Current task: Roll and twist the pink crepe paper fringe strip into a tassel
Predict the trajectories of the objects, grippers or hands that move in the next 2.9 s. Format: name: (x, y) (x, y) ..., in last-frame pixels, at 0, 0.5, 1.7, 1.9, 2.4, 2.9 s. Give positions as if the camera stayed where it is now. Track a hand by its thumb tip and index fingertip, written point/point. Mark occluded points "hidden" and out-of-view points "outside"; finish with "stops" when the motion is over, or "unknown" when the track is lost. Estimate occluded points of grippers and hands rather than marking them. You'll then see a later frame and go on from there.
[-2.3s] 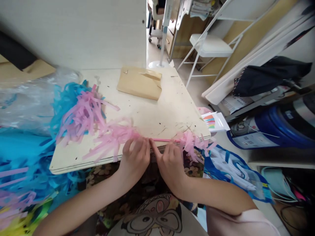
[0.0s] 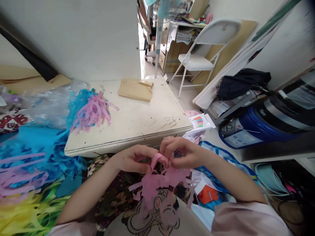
pink crepe paper fringe strip: (158, 174) (157, 175) (156, 172) (157, 170) (165, 177) (145, 175)
left hand: (153, 172)/(166, 168) (155, 159)/(151, 151) (149, 165)/(145, 158) (151, 159)/(146, 160) (151, 166)/(151, 162) (140, 164)/(143, 166)
right hand: (167, 164)/(169, 170) (158, 158)/(158, 157) (154, 161)/(156, 163) (160, 161)/(159, 163) (165, 169)/(164, 172) (148, 167)/(147, 169)

